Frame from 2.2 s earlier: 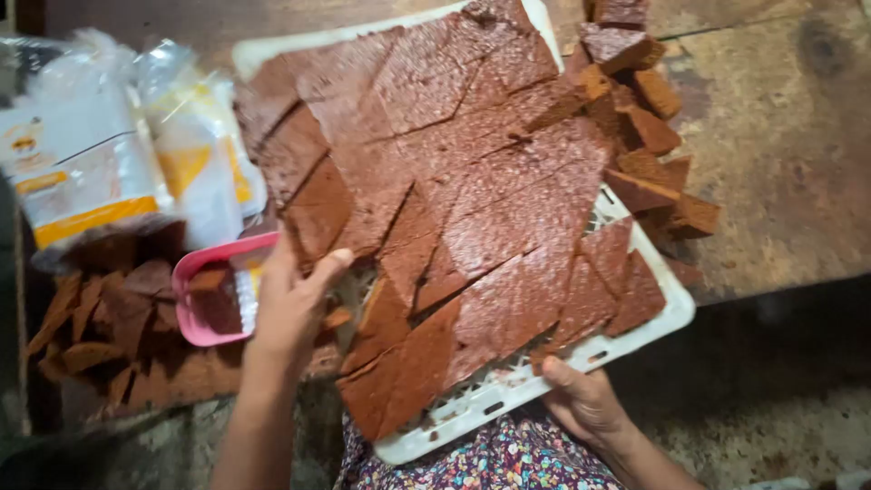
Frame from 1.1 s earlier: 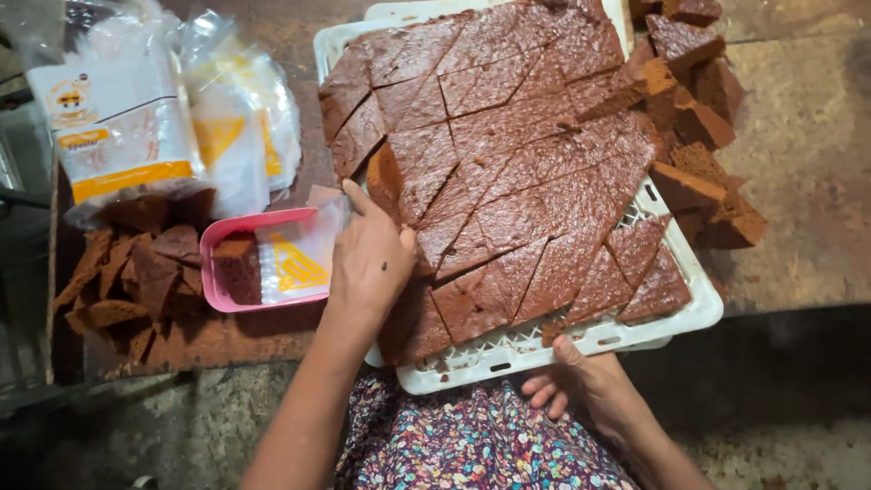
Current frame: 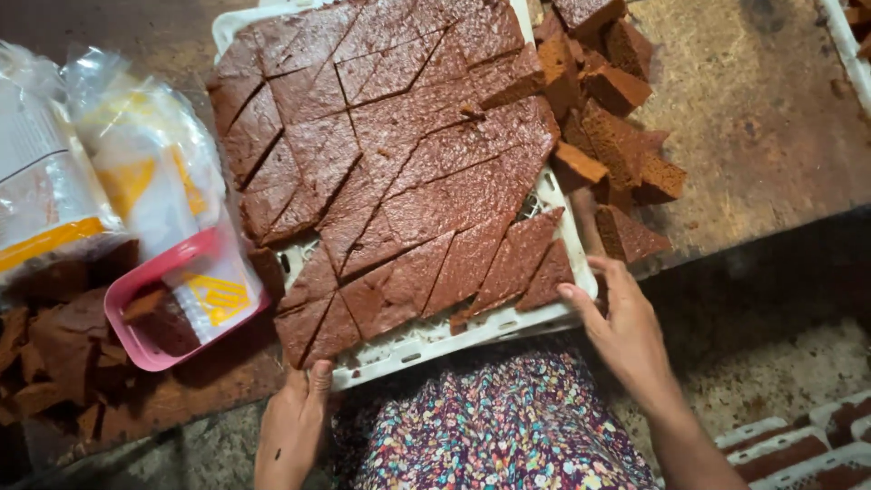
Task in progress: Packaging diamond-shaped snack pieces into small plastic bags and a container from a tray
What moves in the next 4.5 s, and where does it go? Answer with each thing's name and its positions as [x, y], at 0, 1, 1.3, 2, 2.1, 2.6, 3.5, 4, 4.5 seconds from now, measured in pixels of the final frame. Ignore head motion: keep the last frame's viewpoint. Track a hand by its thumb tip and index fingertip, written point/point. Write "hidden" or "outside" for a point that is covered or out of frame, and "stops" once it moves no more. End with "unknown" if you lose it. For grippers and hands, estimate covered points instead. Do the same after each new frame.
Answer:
triangular brown cake slice: [512, 84] [512, 84] [512, 84] [409, 141] [403, 142] [428, 229] [288, 280] [365, 216] hidden
thick brown cake wedge: [616, 88] [580, 77] [587, 69] [564, 72] stops
small clear bag with yellow print: [218, 291] [218, 291] [218, 291] [218, 291] [218, 291] [221, 279] [237, 266] [391, 221] hidden
small clear bag with yellow print: hidden hidden hidden hidden hidden hidden [121, 327] [136, 309] [173, 295]
left hand: [322, 365]/[307, 337] [335, 372]/[311, 340] [343, 383]/[317, 354] unknown
right hand: [567, 286]/[585, 261] [571, 112]/[566, 51] [595, 109]/[603, 41] [419, 167]/[413, 136] [408, 174]/[407, 136] [437, 246]/[455, 210] [312, 284]/[314, 231] [406, 216]/[371, 200] [283, 8]/outside

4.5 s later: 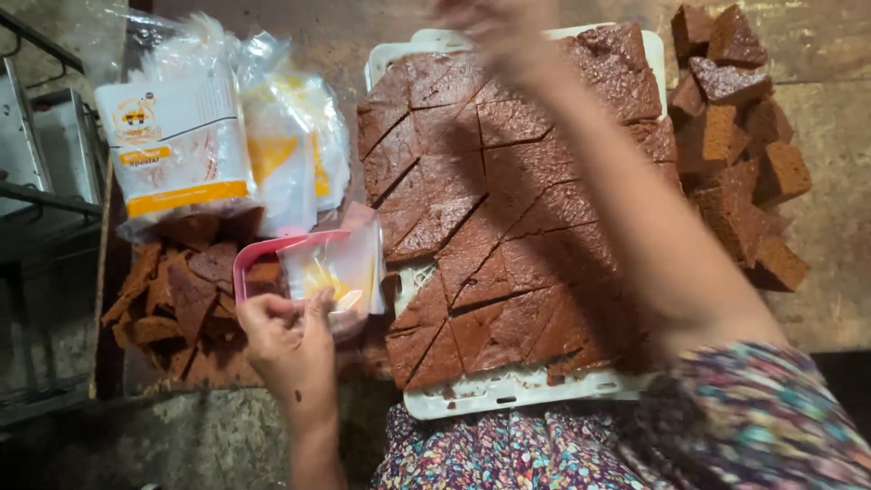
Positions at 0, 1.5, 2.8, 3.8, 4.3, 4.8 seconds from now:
triangular brown cake slice: [395, 152] [395, 152] [519, 307] hidden hidden hidden
small clear bag with yellow print: hidden [378, 260] [431, 255] hidden hidden hidden
triangular brown cake slice: hidden hidden [446, 78] [446, 78] [491, 84] [536, 260]
small clear bag with yellow print: hidden hidden [342, 282] [355, 261] [366, 268] [465, 226]
left hand: [325, 292]/[291, 309] [351, 291]/[356, 292] [453, 295]/[464, 243] [362, 285]/[351, 237] [343, 299]/[359, 254] [477, 290]/[502, 232]

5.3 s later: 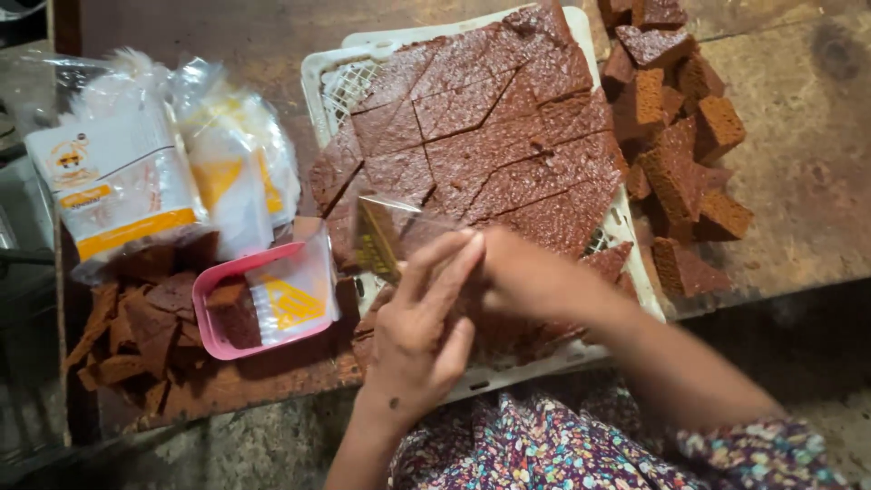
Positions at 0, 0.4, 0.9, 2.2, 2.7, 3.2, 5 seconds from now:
triangular brown cake slice: [397, 75] [395, 77] [432, 135] hidden hidden hidden hidden
small clear bag with yellow print: [293, 293] [301, 272] [302, 281] hidden hidden hidden hidden
triangular brown cake slice: hidden hidden [453, 67] [477, 183] [443, 282] hidden hidden
small clear bag with yellow print: hidden hidden hidden [306, 275] [365, 248] hidden hidden
small clear bag with yellow print: hidden hidden hidden hidden [292, 305] [315, 276] hidden
left hand: [448, 306]/[466, 241] [315, 299]/[305, 259] [290, 322]/[303, 275] [313, 293]/[301, 291] [420, 295]/[407, 249] [328, 292]/[296, 242] [311, 285]/[287, 249]
right hand: [454, 289]/[437, 273] [422, 62]/[372, 47] [439, 162]/[445, 124] [487, 193]/[499, 173] [444, 309]/[431, 256] [535, 31]/[523, 5] [575, 26]/[584, 36]

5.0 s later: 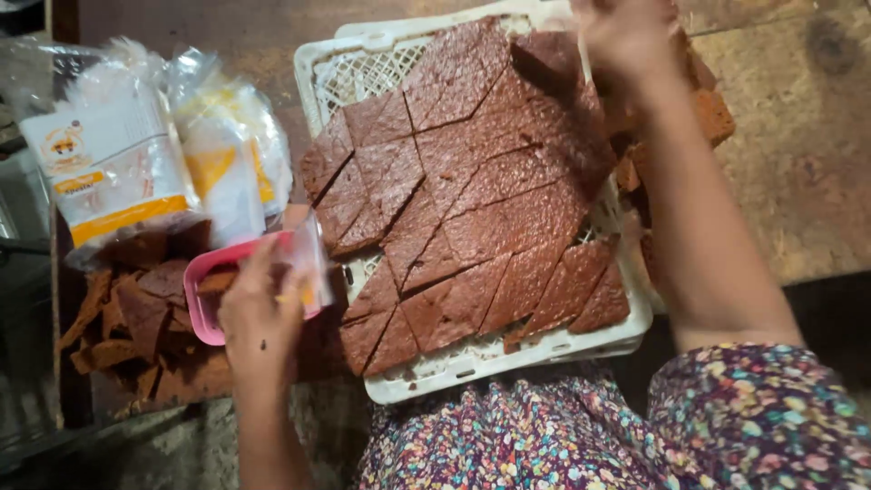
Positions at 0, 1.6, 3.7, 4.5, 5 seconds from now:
triangular brown cake slice: hidden hidden [462, 149] [449, 188] hidden
small clear bag with yellow print: hidden hidden [293, 261] [429, 182] hidden
small clear bag with yellow print: hidden hidden hidden [287, 275] [297, 260]
left hand: [301, 270]/[277, 233] [309, 286]/[288, 237] [309, 284]/[292, 246] [477, 256]/[464, 215] [304, 287]/[297, 240]
right hand: [562, 14]/[572, 25] [452, 58]/[412, 21] [502, 120]/[465, 85] [470, 216]/[480, 196] [492, 56]/[487, 46]

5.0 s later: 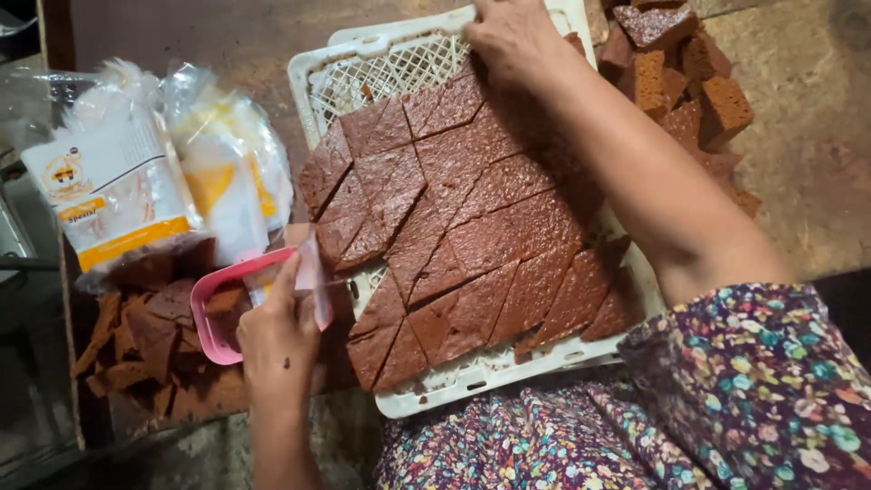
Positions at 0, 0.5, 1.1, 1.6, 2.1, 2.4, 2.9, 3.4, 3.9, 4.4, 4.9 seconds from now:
triangular brown cake slice: [487, 54] [446, 274] [433, 256] hidden hidden hidden hidden hidden hidden hidden hidden
small clear bag with yellow print: [297, 276] [306, 254] [341, 235] hidden hidden hidden hidden hidden hidden hidden hidden
triangular brown cake slice: hidden [319, 162] [319, 162] [319, 162] [399, 153] [471, 170] [436, 218] hidden hidden hidden hidden
small clear bag with yellow print: hidden hidden [278, 292] [296, 271] [293, 276] [297, 271] [423, 224] hidden hidden hidden hidden
triangular brown cake slice: hidden [360, 125] [360, 125] [360, 125] [381, 176] [421, 204] [416, 200] [412, 196] [412, 300] hidden hidden
small clear bag with yellow print: hidden hidden hidden hidden hidden hidden [274, 295] [284, 273] [307, 261] hidden hidden
small clear bag with yellow print: hidden hidden hidden hidden hidden hidden hidden hidden [266, 303] [295, 284] [293, 284]
left hand: [306, 301]/[297, 254] [352, 274]/[340, 242] [398, 293]/[394, 225] [302, 290]/[270, 238] [296, 279]/[294, 270] [308, 296]/[302, 264] [470, 300]/[478, 257] [314, 292]/[298, 262] [351, 298]/[341, 243] [297, 309]/[287, 258] [300, 293]/[285, 298]
right hand: [491, 52]/[485, 43] [479, 312]/[426, 262] [429, 281]/[438, 245] [411, 40]/[403, 36] [396, 178]/[405, 161] [477, 192]/[467, 161] [455, 254]/[452, 213] [421, 222]/[411, 178] [435, 316]/[417, 268] [429, 108]/[462, 70] [357, 293]/[351, 289]

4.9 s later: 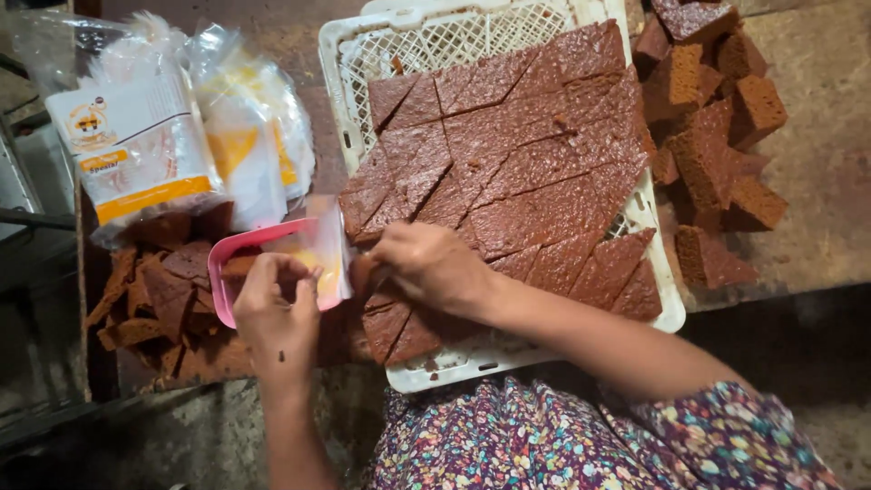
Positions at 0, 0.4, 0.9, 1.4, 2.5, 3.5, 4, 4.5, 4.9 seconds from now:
triangular brown cake slice: [362, 272] [468, 233] [463, 293] hidden hidden hidden hidden hidden hidden
small clear bag with yellow print: [316, 259] [312, 263] [381, 232] hidden hidden hidden hidden hidden hidden
triangular brown cake slice: hidden hidden hidden [366, 187] [497, 242] hidden hidden hidden hidden
small clear bag with yellow print: hidden hidden [314, 269] [333, 253] [325, 237] hidden hidden hidden hidden
triangular brown cake slice: hidden hidden hidden hidden [359, 191] [346, 188] [434, 278] hidden hidden
small clear bag with yellow print: hidden hidden hidden hidden hidden [329, 254] [364, 242] hidden hidden
triangular brown cake slice: hidden hidden hidden hidden [383, 211] [383, 211] [383, 211] [383, 211] [392, 178]
small clear bag with yellow print: hidden hidden hidden hidden hidden hidden [303, 271] [333, 253] [319, 254]
left hand: [321, 268]/[306, 272] [316, 278]/[311, 265] [418, 288]/[424, 222] [327, 265]/[312, 217] [335, 245]/[346, 238] [337, 262]/[319, 262] [392, 282]/[391, 205] [330, 259]/[309, 213] [326, 260]/[318, 255]
right hand: [380, 272]/[374, 266] [492, 213]/[481, 188] [471, 316]/[460, 265] [507, 79]/[486, 64] [534, 244]/[499, 225] [376, 207]/[338, 193] [442, 303]/[434, 246] [470, 87]/[478, 50] [388, 209]/[395, 176]

